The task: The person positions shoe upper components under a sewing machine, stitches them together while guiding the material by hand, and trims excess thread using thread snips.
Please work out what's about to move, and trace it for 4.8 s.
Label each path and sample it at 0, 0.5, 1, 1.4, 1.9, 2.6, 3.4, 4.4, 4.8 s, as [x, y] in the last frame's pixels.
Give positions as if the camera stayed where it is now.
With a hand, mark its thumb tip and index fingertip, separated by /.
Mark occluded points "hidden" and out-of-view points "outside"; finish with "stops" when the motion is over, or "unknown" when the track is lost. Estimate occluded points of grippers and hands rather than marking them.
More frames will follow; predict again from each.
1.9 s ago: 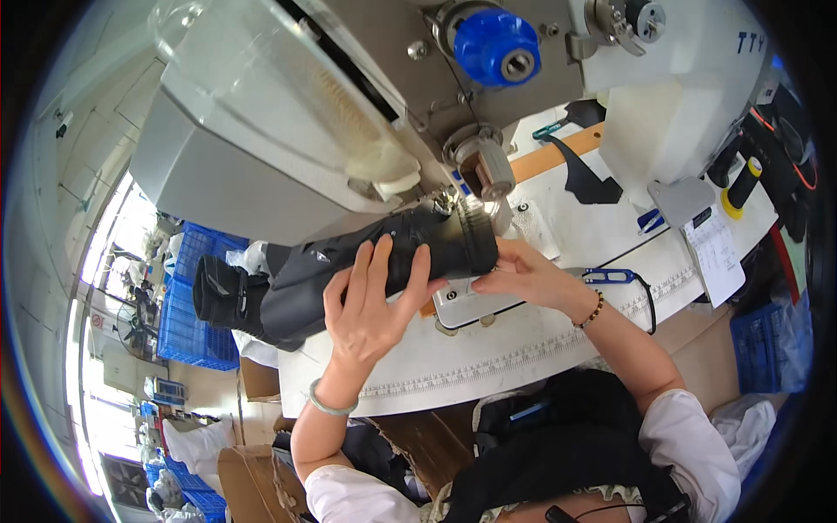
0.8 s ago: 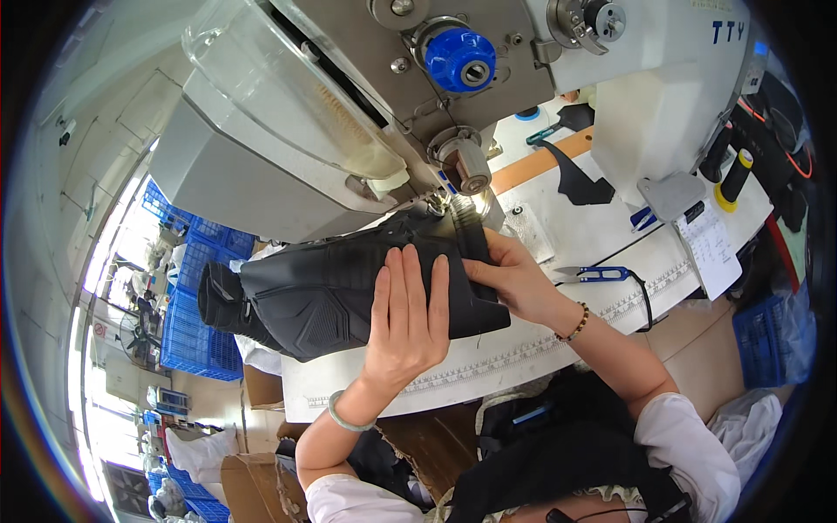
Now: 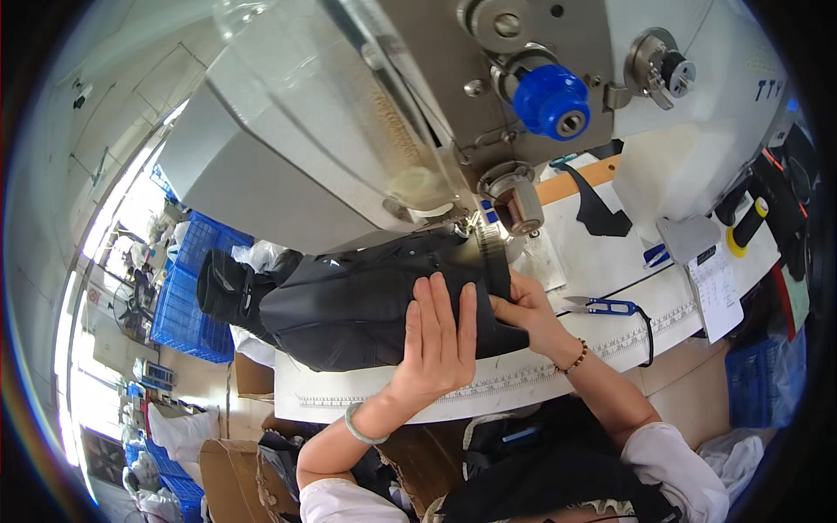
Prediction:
left hand: [452, 326]/[457, 288] [465, 319]/[467, 286] [460, 312]/[462, 279] [455, 312]/[458, 280] [458, 317]/[459, 283] [461, 315]/[458, 284] [457, 310]/[457, 276] [455, 313]/[452, 272] [462, 308]/[457, 267]

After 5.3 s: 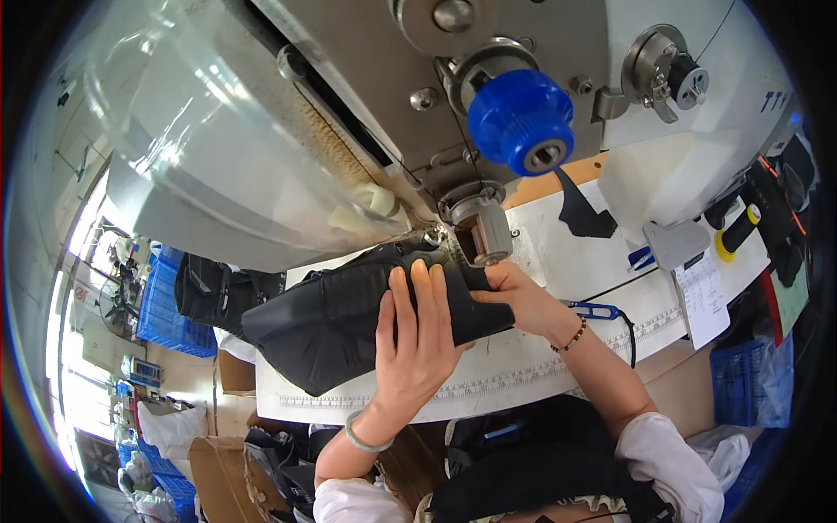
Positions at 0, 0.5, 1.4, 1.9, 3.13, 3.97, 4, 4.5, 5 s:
left hand: [458, 317]/[433, 275] [439, 320]/[438, 278] [459, 332]/[441, 272] [463, 316]/[448, 271] [452, 325]/[448, 265] [467, 326]/[449, 270] [471, 329]/[451, 273] [300, 330]/[265, 328] [299, 328]/[263, 330]
right hand: [464, 299]/[447, 295] [476, 295]/[459, 294] [477, 291]/[457, 288] [476, 293]/[456, 293] [485, 290]/[463, 283] [483, 287]/[460, 279] [481, 289]/[458, 281] [474, 299]/[454, 293] [478, 283]/[458, 278]

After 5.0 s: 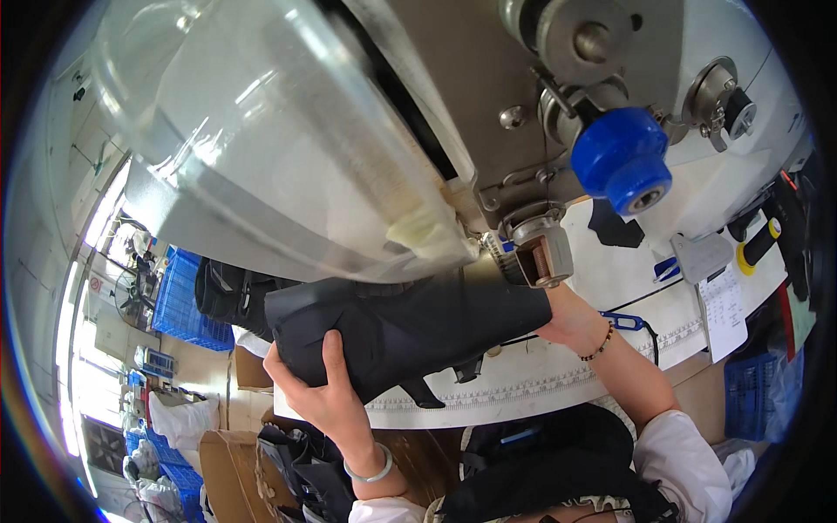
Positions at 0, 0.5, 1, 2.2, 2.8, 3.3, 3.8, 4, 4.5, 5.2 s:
black boot upper with straps: [403, 329] [404, 322] [399, 318] stops
left hand: [328, 334]/[289, 334] [322, 317]/[289, 313] [451, 348]/[389, 320] [493, 338]/[467, 292] [490, 341]/[482, 302] [489, 338]/[484, 298] [497, 341]/[488, 295] [498, 342]/[487, 298] [495, 337]/[485, 293] [512, 328]/[488, 283]
right hand: [510, 292]/[490, 286] [513, 299]/[491, 295] [513, 295]/[490, 289] [519, 298]/[491, 292] [530, 302]/[504, 284] [515, 315]/[500, 288] [522, 309]/[505, 282] [522, 308]/[505, 283] [521, 298]/[502, 275] [520, 295]/[503, 281]

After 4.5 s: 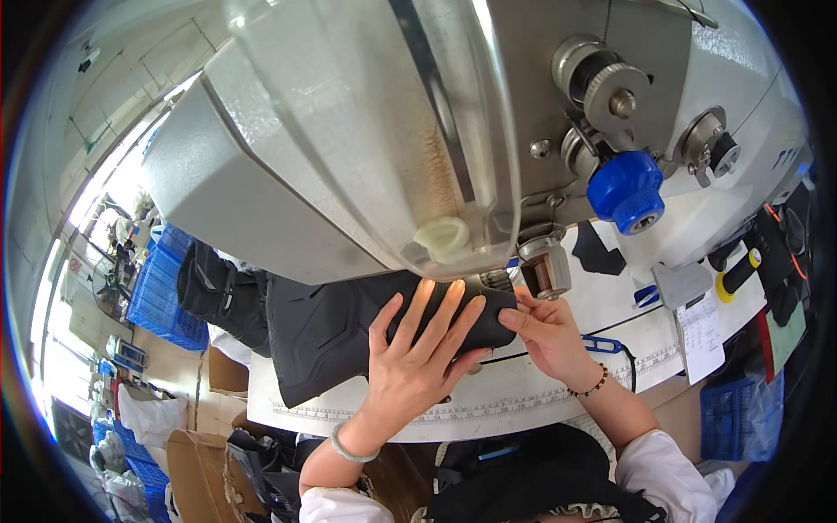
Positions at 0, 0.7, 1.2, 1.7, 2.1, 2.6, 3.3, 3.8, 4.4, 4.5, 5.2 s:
black boot upper with straps: [385, 329] [384, 328] [386, 331] [387, 331] [386, 330] [395, 322] [405, 317] [401, 321] [405, 316] [406, 311] [409, 308]
left hand: [479, 353]/[473, 310] [496, 346]/[476, 301] [453, 373]/[427, 325] [285, 344]/[275, 344] [286, 336]/[277, 337] [304, 325]/[262, 320] [492, 345]/[477, 303] [500, 350]/[484, 304] [493, 343]/[487, 296] [496, 341]/[490, 295] [473, 332]/[481, 288]
right hand: [507, 316]/[490, 294] [507, 313]/[490, 300] [506, 312]/[485, 303] [504, 311]/[484, 302] [503, 308]/[483, 302] [502, 310]/[486, 313] [503, 310]/[489, 313] [510, 309]/[495, 309] [523, 280]/[509, 293] [544, 227]/[532, 240] [513, 241]/[503, 243]

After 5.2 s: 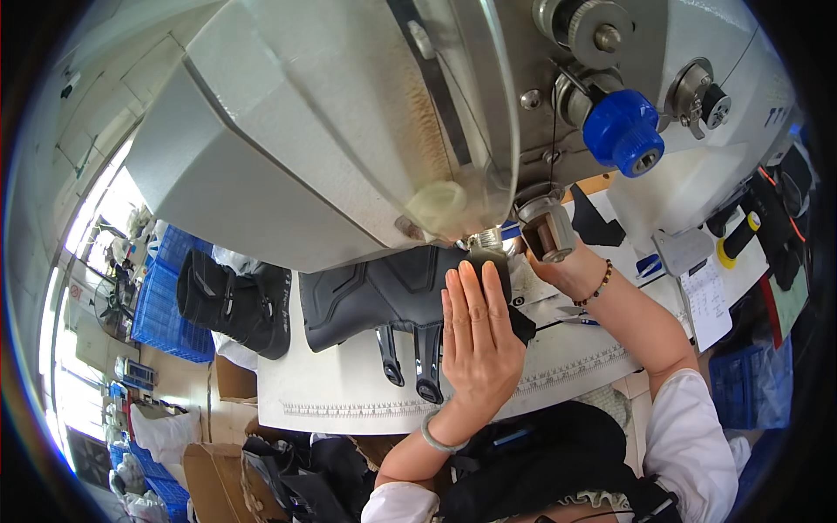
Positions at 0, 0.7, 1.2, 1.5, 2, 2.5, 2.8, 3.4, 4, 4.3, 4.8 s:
black boot upper with straps: [411, 293] [407, 283] [408, 277] [408, 274] [408, 269] [412, 268] [406, 269] [401, 271] [401, 275] [399, 268] [397, 266]
left hand: [477, 312]/[482, 267] [464, 306]/[474, 265] [455, 298]/[471, 265] [447, 295]/[468, 268] [441, 287]/[463, 261] [460, 287]/[470, 267] [458, 286]/[471, 269] [452, 281]/[465, 269] [448, 281]/[463, 269] [449, 278]/[462, 266] [441, 271]/[453, 262]
right hand: [511, 216]/[501, 220] [510, 218]/[525, 231] [512, 213]/[514, 237] [516, 207]/[512, 227] [519, 210]/[514, 230] [534, 234]/[513, 217] [527, 227]/[514, 221] [536, 235]/[514, 226] [533, 234]/[516, 223] [532, 232]/[516, 222] [531, 238]/[514, 229]

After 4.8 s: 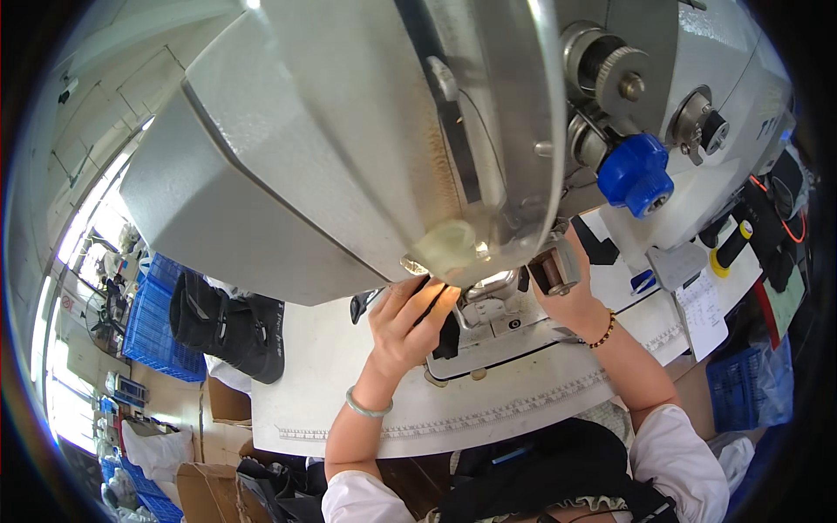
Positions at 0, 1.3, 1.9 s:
left hand: [439, 297]/[451, 288] [443, 303]/[449, 290] [436, 316]/[446, 289]
right hand: [528, 262]/[512, 254] [514, 251]/[507, 244] [500, 234]/[497, 234]

